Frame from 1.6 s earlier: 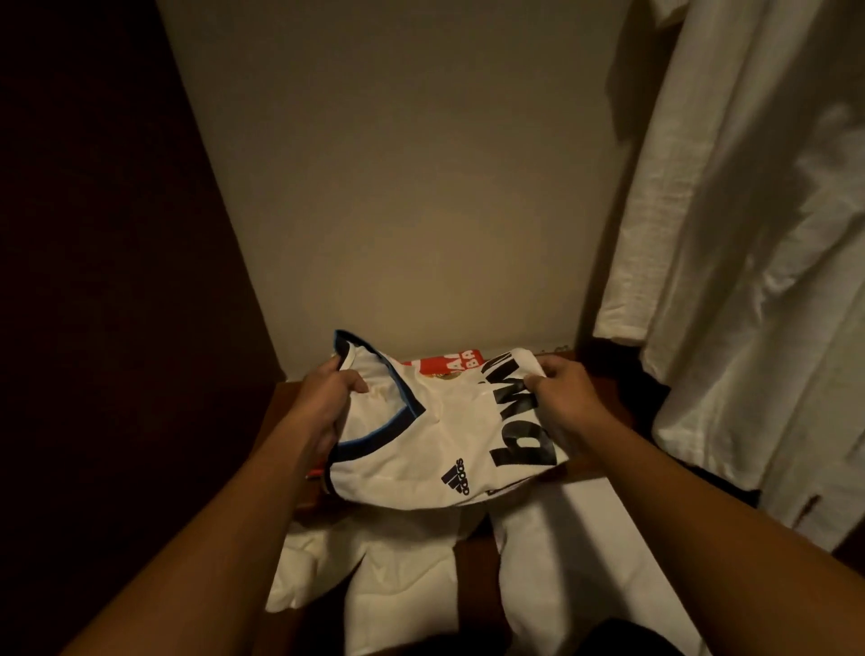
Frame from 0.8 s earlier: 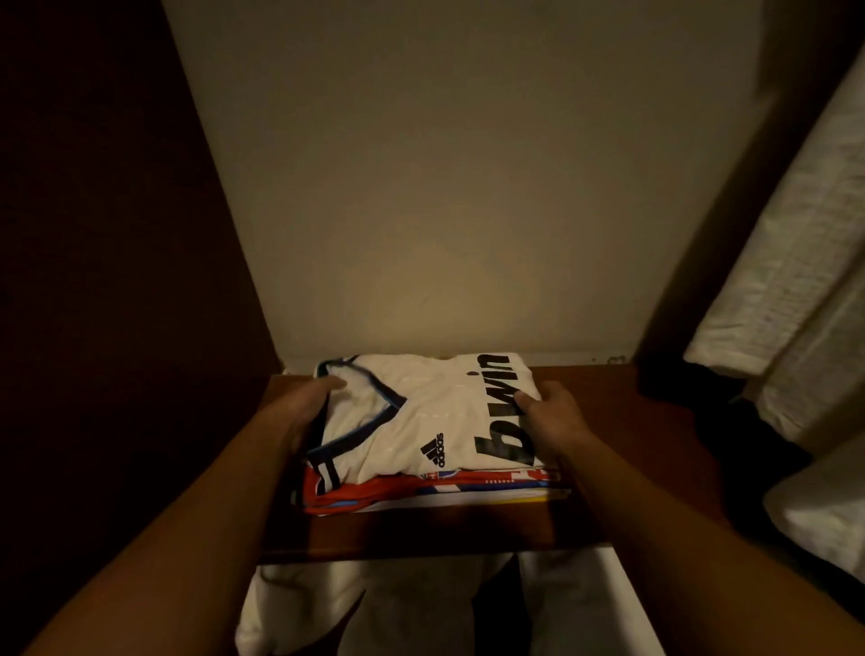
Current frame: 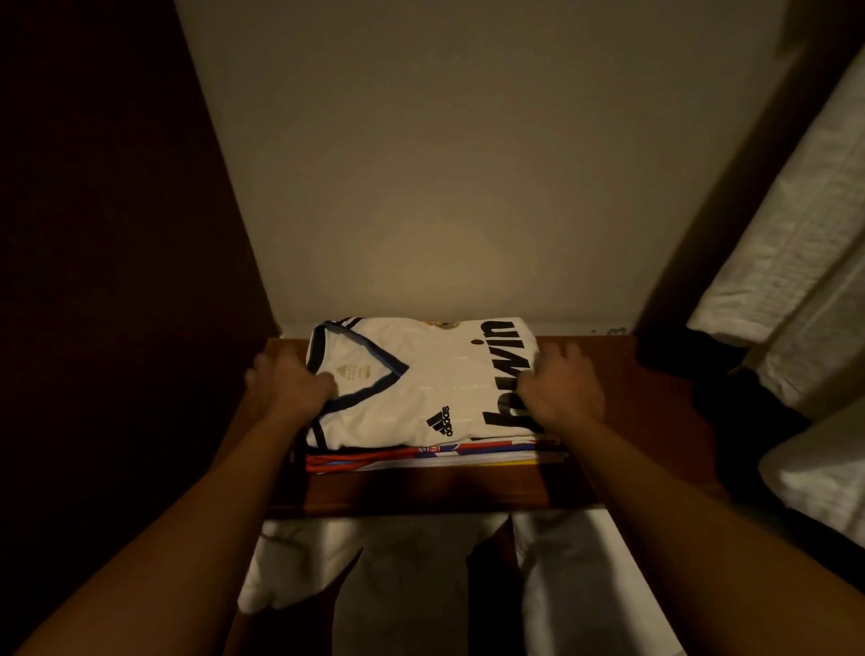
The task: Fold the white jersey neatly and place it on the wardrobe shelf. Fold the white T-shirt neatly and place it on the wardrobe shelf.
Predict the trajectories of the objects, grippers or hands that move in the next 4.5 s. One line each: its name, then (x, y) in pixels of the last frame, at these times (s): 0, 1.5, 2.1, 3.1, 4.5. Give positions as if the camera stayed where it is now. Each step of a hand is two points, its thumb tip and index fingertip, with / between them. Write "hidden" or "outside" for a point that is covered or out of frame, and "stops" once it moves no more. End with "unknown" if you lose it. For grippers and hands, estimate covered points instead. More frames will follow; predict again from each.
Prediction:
white bwin jersey with navy collar: (422, 383) (443, 378) (443, 378) (443, 378) hidden
left hand: (326, 383)/(300, 360) (439, 389)/(426, 363) unknown
right hand: (527, 370)/(541, 356) (545, 366)/(545, 362) unknown

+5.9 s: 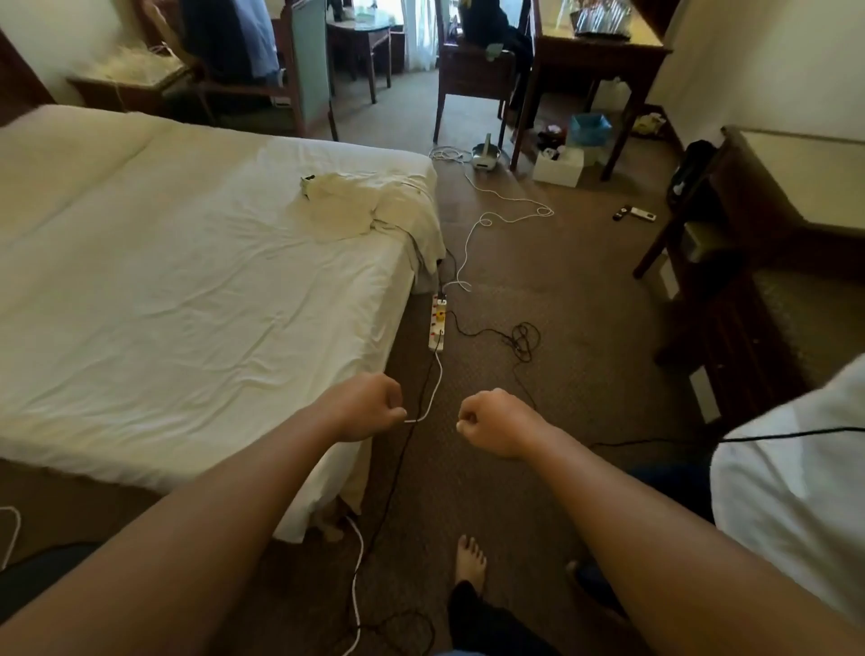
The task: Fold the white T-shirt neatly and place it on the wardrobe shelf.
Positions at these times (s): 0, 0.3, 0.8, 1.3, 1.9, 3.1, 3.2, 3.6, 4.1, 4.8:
white T-shirt with blue football player print: (378, 207) (378, 207) (378, 207) (378, 207) (378, 207) (358, 194) (358, 182) (333, 106) outside outside
left hand: (405, 410)/(399, 415) (423, 319)/(417, 325) (388, 213)/(382, 218) (330, 145)/(328, 153) (309, 149)/(307, 156) (299, 149)/(298, 155) (299, 142)/(297, 148) (265, 88)/(253, 91) outside unknown
right hand: (461, 422)/(464, 428) (478, 316)/(478, 324) (425, 217)/(429, 225) (367, 164)/(370, 174) (341, 163)/(343, 169) (337, 128)/(343, 135) (333, 111)/(340, 118) (256, 44)/(266, 41) outside outside

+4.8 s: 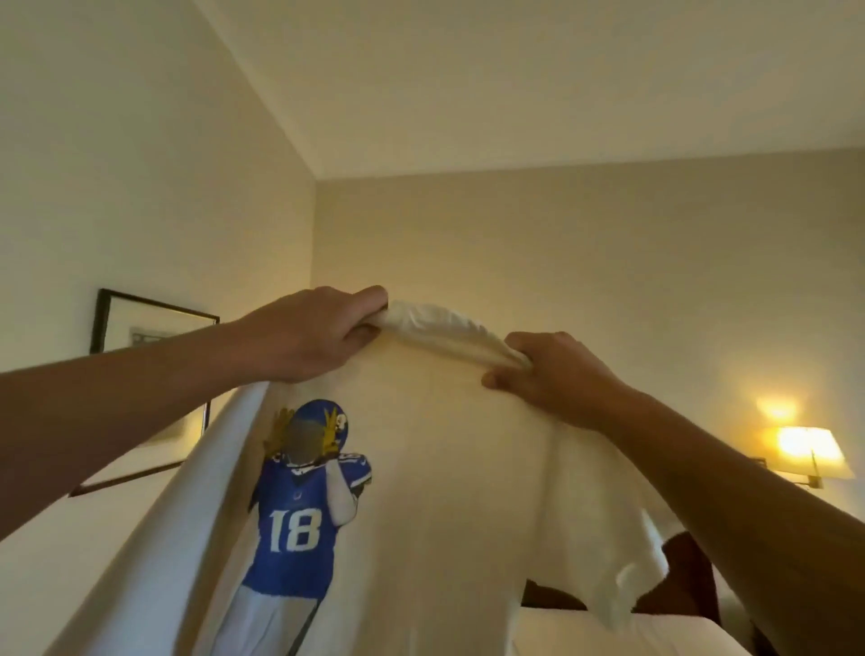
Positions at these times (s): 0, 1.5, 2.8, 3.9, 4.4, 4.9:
white T-shirt with blue football player print: (385, 507) outside outside outside outside outside
left hand: (379, 328)/(366, 326) (540, 487)/(539, 488) (540, 558)/(536, 560) outside outside (440, 655)/outside
right hand: (484, 374)/(511, 378) (551, 584)/(548, 561) (523, 504)/(536, 512) outside outside outside

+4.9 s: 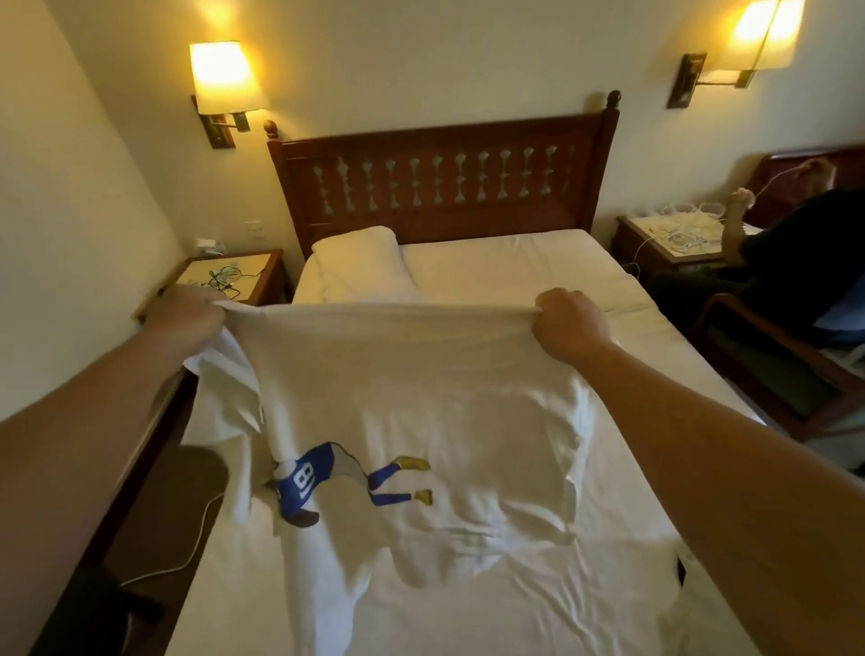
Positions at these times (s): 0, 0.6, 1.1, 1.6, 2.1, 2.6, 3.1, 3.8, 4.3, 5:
white T-shirt with blue football player print: (399, 440) (379, 347) (436, 575) (447, 575) (448, 582) (415, 583) (389, 601) (391, 579) (395, 592) (366, 596)
left hand: (209, 312)/(237, 311) (206, 345)/(211, 336) outside outside outside outside outside (255, 613)/(258, 634) (283, 594)/(276, 608) (234, 622)/(236, 636)
right hand: (548, 313)/(540, 322) (557, 341)/(542, 345) outside outside outside outside outside (336, 610)/(337, 619) (319, 506)/(320, 493) (285, 513)/(277, 503)

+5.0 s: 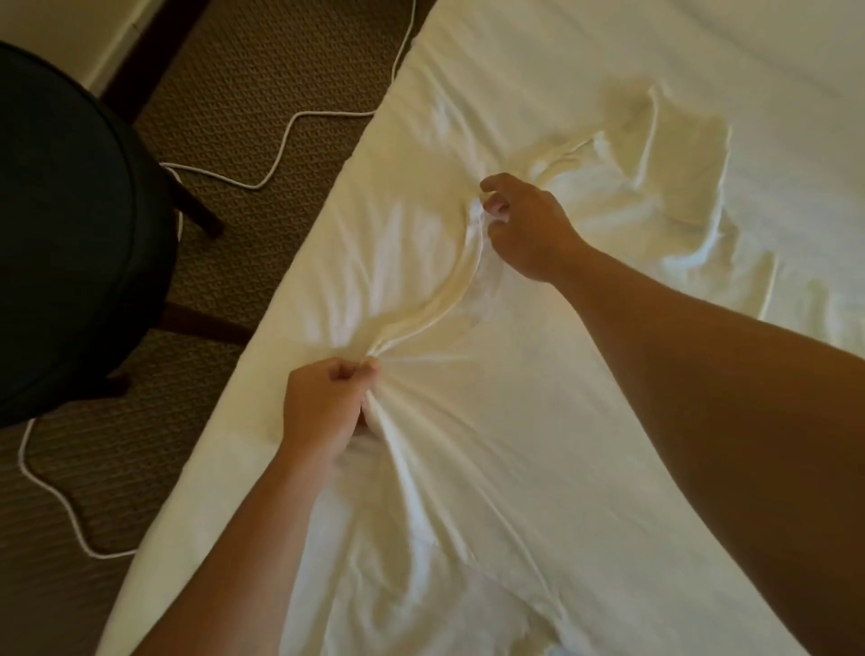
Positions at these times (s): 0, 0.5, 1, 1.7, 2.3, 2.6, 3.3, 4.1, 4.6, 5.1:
white T-shirt with blue football player print: (635, 467) (693, 501) (707, 527) (698, 500) (710, 474) (698, 464) (685, 405) (665, 366) (649, 357) (649, 357)
left hand: (374, 361)/(374, 384) (365, 497)/(344, 538) (368, 621)/outside outside/(461, 631) (518, 650)/(551, 626) (523, 648)/(551, 629) (673, 476)/(642, 469) (665, 391)/(633, 380) (720, 496)/(713, 430) (725, 510)/(707, 437)
right hand: (500, 220)/(483, 188) (509, 398)/(509, 362) outside outside outside outside outside outside (807, 529)/(811, 484) outside

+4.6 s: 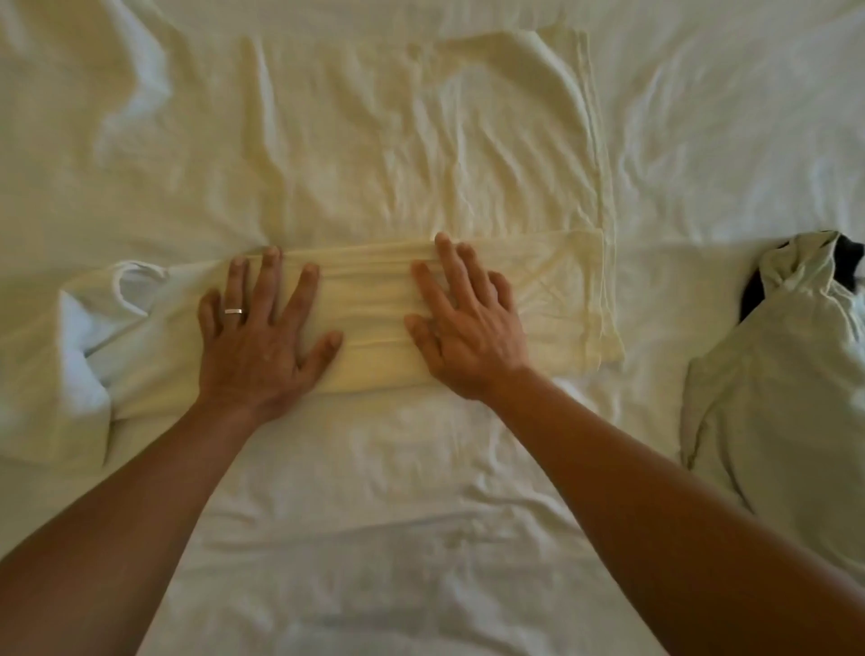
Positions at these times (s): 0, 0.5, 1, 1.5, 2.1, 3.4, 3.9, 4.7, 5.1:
white T-shirt with blue football player print: (297, 216) (297, 216) (283, 231) (266, 239) (255, 225) (97, 283) (194, 278) (129, 252) (168, 245)
left hand: (332, 334)/(306, 270) (318, 348)/(293, 283) (66, 453)/(61, 397) outside outside outside outside outside outside
right hand: (415, 317)/(423, 266) (523, 304)/(546, 250) (265, 385)/(259, 348) (90, 267)/(104, 234) (80, 180)/(86, 202) outside (49, 208)/(39, 151) (17, 264)/outside (168, 386)/(142, 376)

